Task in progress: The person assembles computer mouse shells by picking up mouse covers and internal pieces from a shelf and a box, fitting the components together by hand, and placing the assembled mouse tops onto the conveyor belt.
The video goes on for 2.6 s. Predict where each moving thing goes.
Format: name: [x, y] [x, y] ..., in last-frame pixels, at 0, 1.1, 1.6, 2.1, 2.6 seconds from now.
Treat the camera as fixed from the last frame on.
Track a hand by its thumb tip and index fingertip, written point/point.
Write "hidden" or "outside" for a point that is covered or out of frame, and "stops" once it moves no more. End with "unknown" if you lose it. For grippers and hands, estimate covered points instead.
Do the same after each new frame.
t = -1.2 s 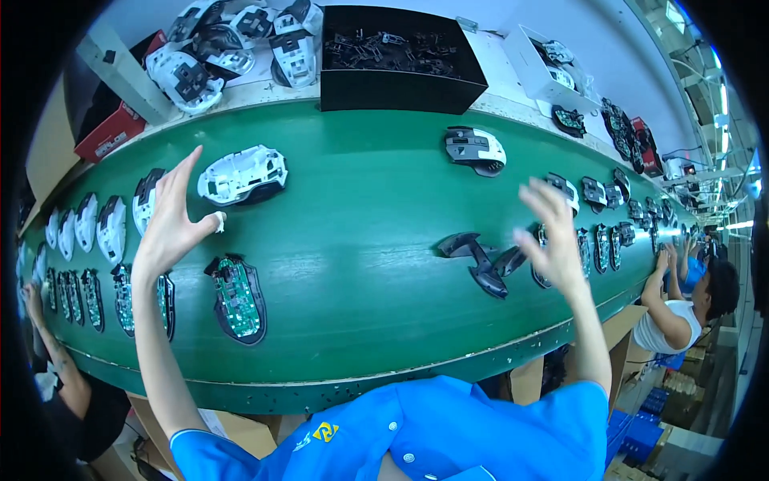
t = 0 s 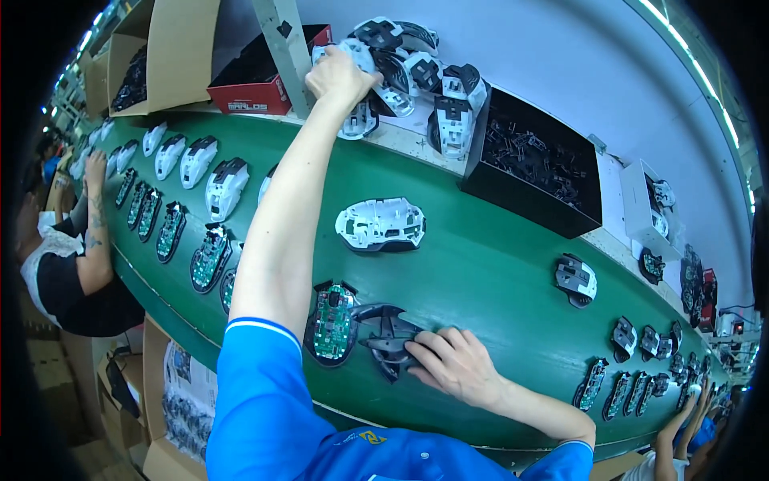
white and black mouse top shell: [351, 57] [436, 396] [411, 401] [433, 352] [419, 375]
black curved side grip piece: hidden [457, 411] [461, 414] [434, 397] [430, 413]
bunch of black side grip pieces: [388, 337] [365, 353] hidden hidden hidden
left hand: [379, 77]/[322, 47] [413, 393]/[419, 341] [402, 396]/[416, 331] [402, 385]/[424, 297] [404, 405]/[410, 285]
right hand: [425, 367]/[413, 344] [490, 414]/[496, 401] [493, 417]/[499, 404] [468, 390]/[462, 383] [461, 403]/[458, 394]

